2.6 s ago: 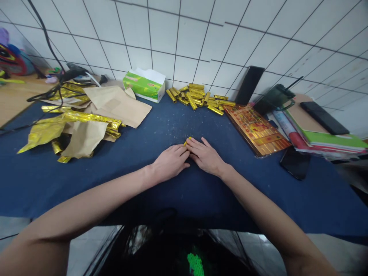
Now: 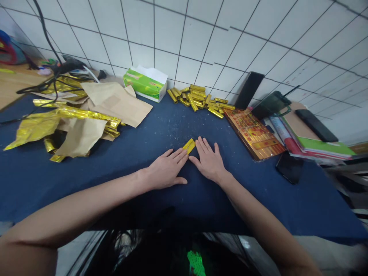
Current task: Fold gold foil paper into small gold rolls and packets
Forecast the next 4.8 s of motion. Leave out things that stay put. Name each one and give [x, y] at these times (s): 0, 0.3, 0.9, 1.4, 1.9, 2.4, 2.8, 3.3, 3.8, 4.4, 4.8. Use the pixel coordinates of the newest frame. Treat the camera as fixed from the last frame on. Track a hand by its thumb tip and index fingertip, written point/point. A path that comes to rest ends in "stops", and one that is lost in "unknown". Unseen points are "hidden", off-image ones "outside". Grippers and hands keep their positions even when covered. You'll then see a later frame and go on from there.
folded gold foil paper strip: [188, 147] [187, 147] [187, 148] [188, 148] [189, 152] [188, 154] [187, 152] [185, 152] [186, 149] [195, 137] [193, 137]
left hand: [186, 181]/[189, 157] [187, 181]/[190, 155] [185, 179]/[188, 156] [185, 173]/[188, 152] [184, 164]/[185, 160] [181, 159]/[182, 162] [178, 153]/[182, 155] [179, 152]/[180, 149] [179, 147]/[179, 147] [204, 147]/[200, 144] [204, 145]/[196, 144]
right hand: [190, 157]/[195, 141] [187, 162]/[189, 143] [188, 160]/[190, 144] [188, 159]/[189, 143] [194, 157]/[190, 154] [193, 157]/[190, 158] [193, 151]/[191, 154] [192, 149]/[192, 150] [190, 153]/[192, 154] [193, 149]/[192, 156] [192, 151]/[192, 159]

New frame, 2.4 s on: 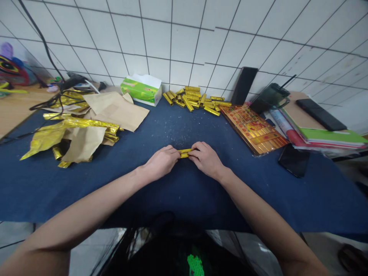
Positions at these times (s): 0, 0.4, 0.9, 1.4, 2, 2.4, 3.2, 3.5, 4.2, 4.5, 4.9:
folded gold foil paper strip: [185, 153] [184, 152] [183, 152] [182, 149] [190, 136] [188, 137] [195, 142] [194, 145] [188, 144] [186, 142] [188, 144]
left hand: [178, 159]/[179, 162] [175, 153]/[180, 155] [176, 152]/[177, 149] [175, 147]/[175, 147] [198, 145]/[195, 143] [198, 143]/[191, 143] [193, 145]/[189, 148] [192, 146]/[189, 147] [189, 142]/[185, 144] [185, 136]/[181, 142] [185, 140]/[189, 137]
right hand: [190, 156]/[188, 157] [190, 151]/[188, 153] [189, 148]/[189, 150] [187, 152]/[189, 154] [188, 148]/[188, 155] [188, 150]/[189, 158] [201, 135]/[201, 143] [196, 141]/[196, 145] [194, 144]/[195, 153] [194, 144]/[189, 145] [189, 147]/[188, 150]

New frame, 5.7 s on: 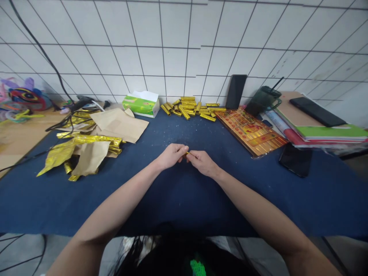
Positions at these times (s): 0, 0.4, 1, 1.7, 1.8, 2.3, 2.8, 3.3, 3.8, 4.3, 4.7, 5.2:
folded gold foil paper strip: [187, 153] [186, 152] [184, 149] [181, 144] [179, 145] [192, 137] [185, 147] [188, 146] [187, 149] [189, 154] [196, 166] [183, 151]
left hand: [190, 148]/[187, 160] [186, 144]/[181, 155] [183, 140]/[177, 151] [193, 142]/[184, 157] [193, 143]/[185, 158] [173, 130]/[168, 144] [180, 136]/[174, 151] [183, 138]/[175, 152] [185, 140]/[177, 152] [187, 143]/[178, 153] [193, 149]/[188, 162] [181, 139]/[171, 149]
right hand: [186, 155]/[188, 163] [187, 153]/[190, 163] [188, 152]/[192, 163] [189, 149]/[192, 162] [189, 150]/[193, 163] [199, 141]/[201, 153] [192, 148]/[197, 159] [196, 143]/[200, 156] [192, 147]/[195, 158] [191, 149]/[194, 162] [186, 156]/[192, 166] [188, 157]/[192, 165]

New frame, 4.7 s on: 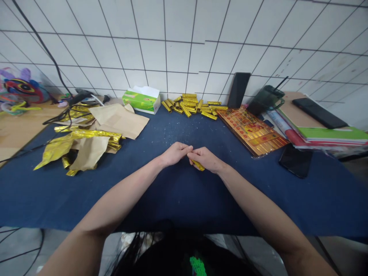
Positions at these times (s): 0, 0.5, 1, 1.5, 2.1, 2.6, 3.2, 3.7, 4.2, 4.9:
folded gold foil paper strip: [196, 164] [184, 148] [184, 148] [184, 148] [185, 148] [189, 154] [191, 157] [185, 146] [186, 146] [188, 144]
left hand: [194, 147]/[188, 160] [182, 136]/[171, 147] [182, 143]/[175, 149] [190, 150]/[185, 156] [183, 140]/[178, 146] [185, 146]/[186, 146] [188, 146]/[184, 152] [182, 138]/[177, 144] [183, 136]/[175, 149] [183, 136]/[177, 150]
right hand: [187, 154]/[192, 164] [188, 155]/[192, 163] [189, 150]/[191, 154] [187, 155]/[189, 163] [189, 153]/[194, 158] [188, 151]/[189, 160] [187, 152]/[192, 162] [191, 147]/[193, 158] [192, 147]/[195, 158] [194, 144]/[198, 156]

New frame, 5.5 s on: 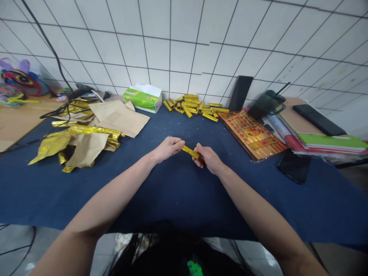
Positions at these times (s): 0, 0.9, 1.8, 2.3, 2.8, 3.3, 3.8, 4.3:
left hand: [189, 143]/[180, 151] [185, 138]/[176, 151] [183, 145]/[179, 148] [181, 144]/[180, 143] [188, 149]/[185, 154] [181, 141]/[178, 145] [184, 142]/[182, 141] [184, 148]/[183, 145]
right hand: [196, 144]/[194, 160] [190, 154]/[193, 160] [190, 153]/[192, 162] [188, 153]/[190, 157] [188, 152]/[189, 161] [190, 152]/[194, 162] [192, 147]/[191, 155] [194, 146]/[194, 153]

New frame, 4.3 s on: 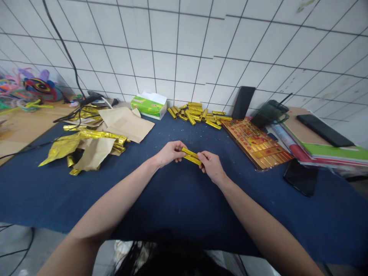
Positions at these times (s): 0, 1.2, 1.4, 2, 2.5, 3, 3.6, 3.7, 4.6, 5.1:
folded gold foil paper strip: [191, 156] [191, 150] [191, 152] [190, 166] [196, 167] [187, 146] [190, 153] [189, 156] [190, 163] [190, 165]
left hand: [187, 154]/[186, 151] [186, 148]/[188, 152] [187, 151]/[189, 143] [191, 161]/[197, 151] [191, 161]/[192, 155] [181, 146]/[179, 146] [187, 146]/[185, 142] [191, 153]/[192, 150] [189, 158]/[195, 156] [191, 158]/[196, 156]
right hand: [197, 153]/[197, 160] [200, 152]/[201, 156] [200, 152]/[202, 156] [197, 157]/[200, 161] [199, 153]/[199, 155] [199, 154]/[199, 151] [201, 153]/[200, 154] [199, 154]/[199, 156] [198, 156]/[198, 159] [197, 158]/[199, 161]

